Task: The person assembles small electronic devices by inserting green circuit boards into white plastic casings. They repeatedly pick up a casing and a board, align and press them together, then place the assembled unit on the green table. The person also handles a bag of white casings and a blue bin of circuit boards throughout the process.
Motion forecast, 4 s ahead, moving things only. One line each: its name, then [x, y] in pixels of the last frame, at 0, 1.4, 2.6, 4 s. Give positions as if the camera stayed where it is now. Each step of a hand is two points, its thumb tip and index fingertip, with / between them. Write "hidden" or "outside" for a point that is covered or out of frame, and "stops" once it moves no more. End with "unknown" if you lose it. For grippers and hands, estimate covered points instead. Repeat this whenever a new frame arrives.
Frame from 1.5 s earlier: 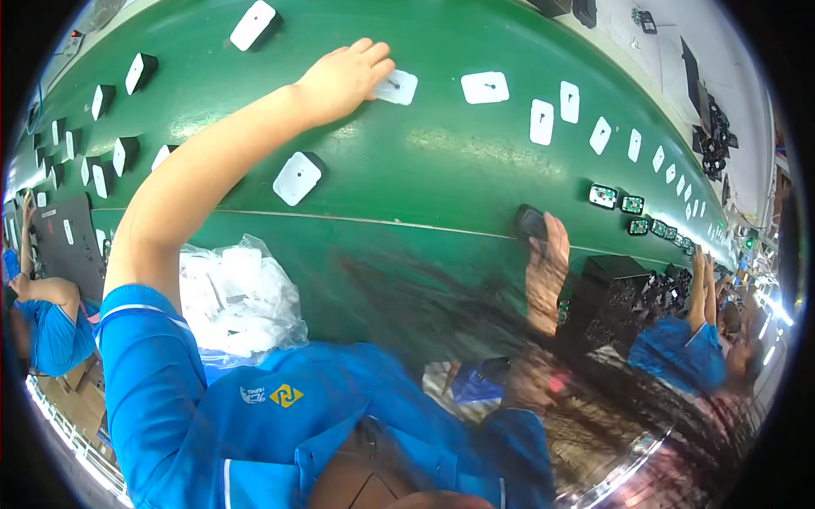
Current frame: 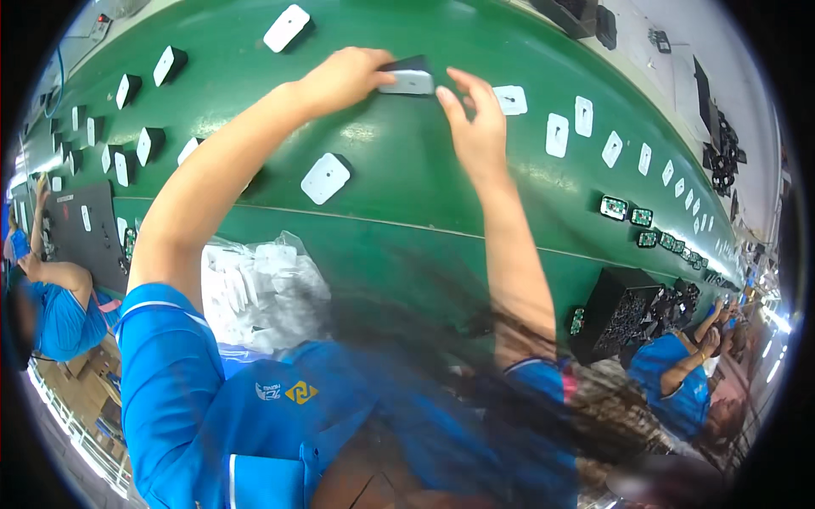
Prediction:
white plastic cover: [406, 83] [259, 69] stops
black casing with circuit board: [406, 66] [272, 75] stops
black casing with circuit board: hidden [560, 327] [577, 311] [577, 311]
black casing with circuit board: hidden hidden [538, 334] [554, 375]
left hand: [391, 80]/[383, 68] [562, 330]/[557, 318] [531, 363]/[536, 358] [551, 390]/[551, 368]
right hand: [442, 92]/[451, 75] [552, 342]/[576, 326] [533, 328]/[542, 334] [549, 380]/[561, 370]

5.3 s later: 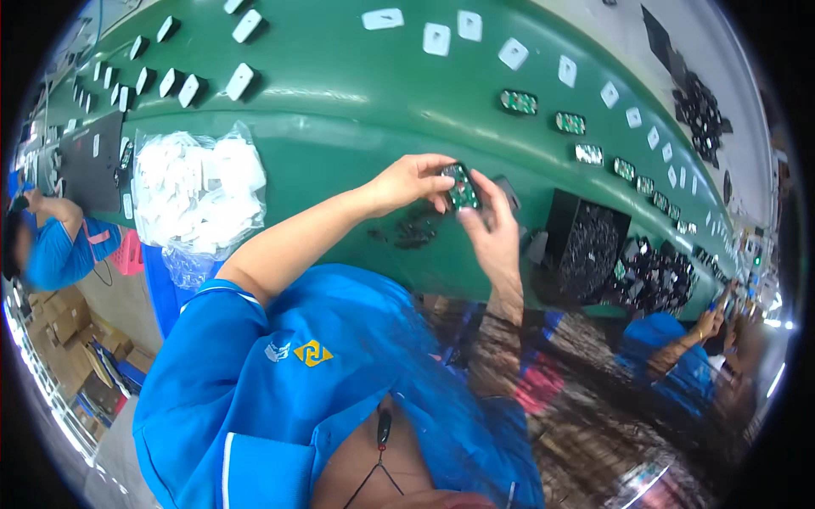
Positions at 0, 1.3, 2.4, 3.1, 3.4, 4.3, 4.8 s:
white plastic cover: [382, 19] hidden outside outside stops
black casing with circuit board: [460, 187] [341, 8] outside outside stops
white plastic cover: [437, 38] [437, 38] [437, 38] [430, 34] [424, 62] [367, 57] [340, 57]
black casing with circuit board: [518, 101] [518, 101] [518, 101] [494, 116] [467, 83] [426, 62] [348, 68]
left hand: [452, 182]/[462, 170] [347, 37]/[369, 17] outside/[332, 9] [429, 56]/[426, 32] [403, 63]/[431, 47] [404, 71]/[422, 47] [333, 51]/[330, 54]
right hand: [456, 209]/[473, 174] [386, 31]/[378, 15] [508, 69]/[508, 60] [496, 136]/[507, 122] [476, 108]/[482, 78] [432, 75]/[430, 51] [452, 118]/[458, 104]

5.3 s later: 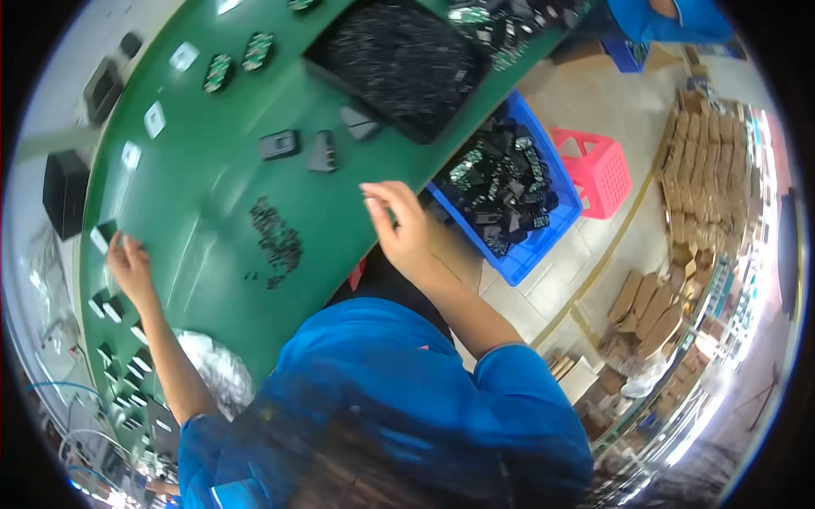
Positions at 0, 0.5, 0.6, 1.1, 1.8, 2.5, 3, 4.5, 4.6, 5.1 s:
white plastic cover: [99, 238] hidden hidden hidden hidden [123, 298] stops
black casing with circuit board: [110, 230] hidden hidden hidden hidden [131, 290] stops
bunch of black casings: hidden [510, 165] [507, 156] [497, 143] [528, 165] [300, 197] [263, 175] [236, 209] stops
white plastic cover: [131, 155] [131, 155] [131, 155] [131, 155] [131, 155] [131, 155] [131, 155] [131, 155] [131, 155] [130, 199]
black casing with circuit board: hidden hidden hidden hidden hidden hidden hidden [176, 173] [175, 149] [123, 177]
left hand: [127, 239]/[124, 232] [495, 155]/[475, 148] [496, 144]/[470, 138] [497, 128]/[471, 129] [529, 170]/[515, 153] [294, 213]/[271, 191] [262, 190]/[249, 173] [154, 192]/[190, 178] [143, 183]/[141, 197] [138, 207]/[120, 192]
right hand: [368, 203]/[368, 189] [533, 159]/[539, 153] [523, 151]/[528, 146] [503, 140]/[508, 133] [533, 175]/[540, 165] [318, 194]/[317, 153] [274, 164]/[273, 130] [182, 184]/[168, 158] [171, 160]/[176, 139] [132, 176]/[114, 169]

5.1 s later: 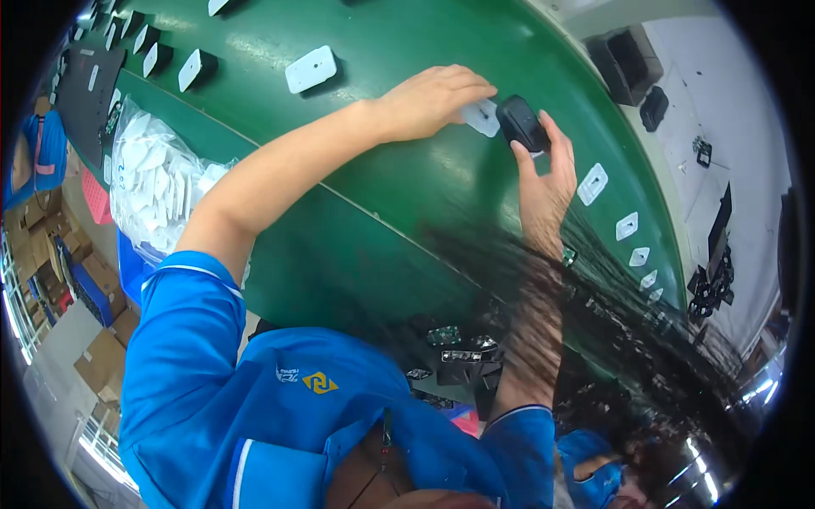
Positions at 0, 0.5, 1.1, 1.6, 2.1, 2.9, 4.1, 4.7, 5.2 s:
white plastic cover: [481, 117] hidden hidden [473, 66] [462, 56] [437, 35] stops
black casing with circuit board: [522, 125] [468, 109] [461, 108] [475, 52] hidden hidden hidden hidden hidden
white plastic cover: [531, 131] [531, 131] [531, 131] [531, 131] [531, 131] [531, 131] hidden [508, 124] [400, 105]
black casing with circuit board: hidden hidden hidden hidden hidden [508, 351] [509, 127] [514, 108] [408, 121]
black casing with circuit board: [551, 238] [551, 238] [551, 238] [551, 238] [551, 238] [551, 238] [551, 238] [551, 238] [534, 216]
left hand: [459, 112]/[495, 93] [413, 103]/[466, 95] [427, 107]/[467, 91] [455, 57]/[444, 47] [425, 40]/[393, 18] [481, 297]/[493, 313] [466, 114]/[508, 112] [491, 109]/[488, 88] [382, 97]/[364, 93]
right hand: [518, 145]/[541, 115] [484, 126]/[482, 94] [481, 125]/[479, 95] [533, 91]/[542, 72] [560, 268]/[579, 252] [504, 357]/[504, 301] [518, 142]/[522, 118] [562, 125]/[570, 107] [525, 236]/[555, 210]

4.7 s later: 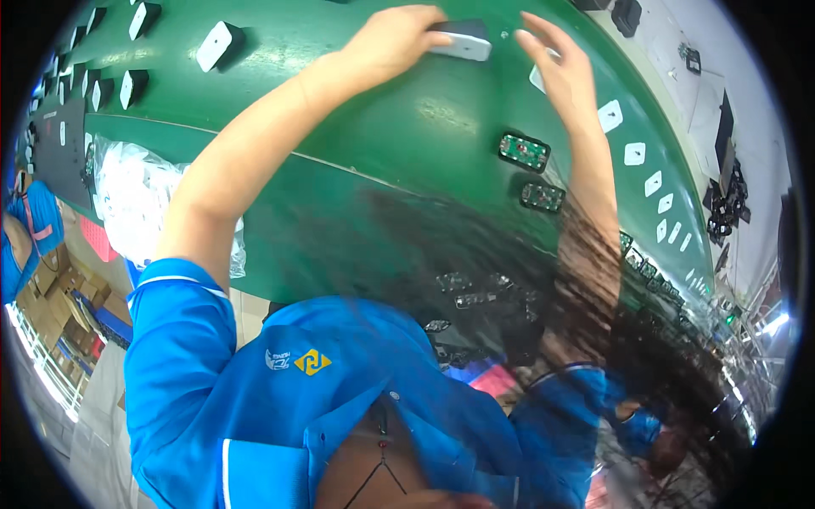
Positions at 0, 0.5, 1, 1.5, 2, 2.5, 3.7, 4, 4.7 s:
white plastic cover: [460, 47] [346, 57] [325, 53] stops
black casing with circuit board: [461, 29] [358, 68] [323, 57] stops
white plastic cover: [540, 76] [540, 76] [540, 76] [554, 68] [543, 72] [530, 77] [542, 61] [545, 57] [536, 54]
black casing with circuit board: [523, 151] [522, 144] [542, 133] [569, 121] [539, 75] [535, 69] [528, 61] [544, 40] hidden
black casing with circuit board: [542, 196] [542, 196] [542, 196] [542, 196] [542, 196] [542, 196] [542, 196] [542, 196] [518, 228]
left hand: [442, 39]/[437, 21] [330, 54]/[315, 57] [521, 135]/[528, 114] [530, 80]/[534, 54] [497, 54]/[541, 55] [489, 44]/[531, 46] [498, 63]/[524, 48] [522, 42]/[518, 27] [507, 231]/[524, 183]
right hand: [521, 37]/[527, 20] [512, 161]/[538, 128] [545, 152]/[556, 127] [564, 135]/[581, 116] [541, 86]/[551, 62] [536, 72]/[546, 52] [528, 72]/[534, 51] [566, 68]/[573, 56] [489, 239]/[532, 205]

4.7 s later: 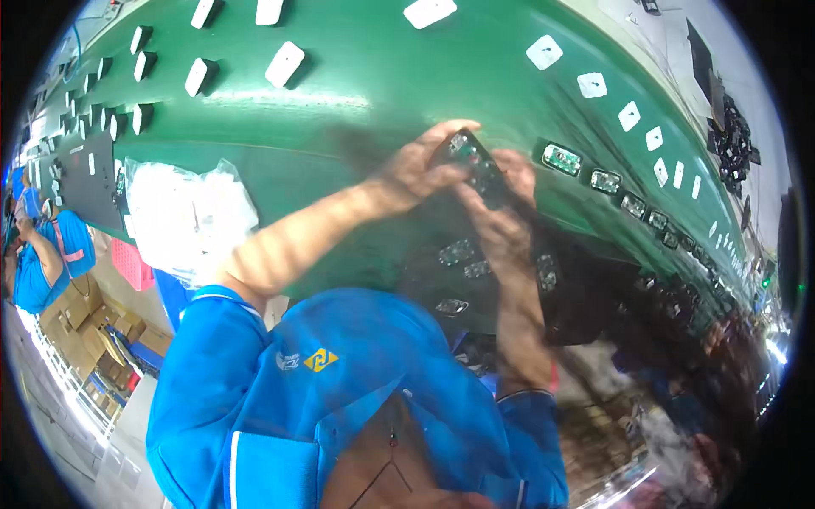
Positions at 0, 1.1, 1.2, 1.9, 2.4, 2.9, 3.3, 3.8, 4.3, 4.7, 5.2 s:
white plastic cover: [544, 52] [544, 52] [544, 52] [544, 52] [544, 52] [544, 52] [526, 41] [504, 50] [475, 58] [450, 66] [417, 79]
black casing with circuit board: [474, 165] [492, 229] [496, 234] [499, 226] [511, 217] [505, 183] [574, 102] [523, 51] [509, 52] [503, 48] [414, 67]
left hand: [466, 172]/[476, 129] [487, 279]/[510, 216] [488, 286]/[516, 223] [513, 222]/[523, 207] [512, 195]/[530, 188] [505, 135]/[519, 153] [531, 66]/[511, 37] [488, 50]/[513, 28] [465, 51]/[510, 40] [477, 60]/[499, 37] [400, 77]/[394, 75]
right hand: [454, 187]/[493, 150] [498, 260]/[511, 258] [504, 252]/[523, 254] [510, 243]/[521, 237] [522, 232]/[540, 220] [514, 196]/[503, 149] [592, 105]/[577, 95] [535, 67]/[536, 44] [529, 64]/[517, 41] [520, 60]/[505, 36] [538, 113]/[546, 99]

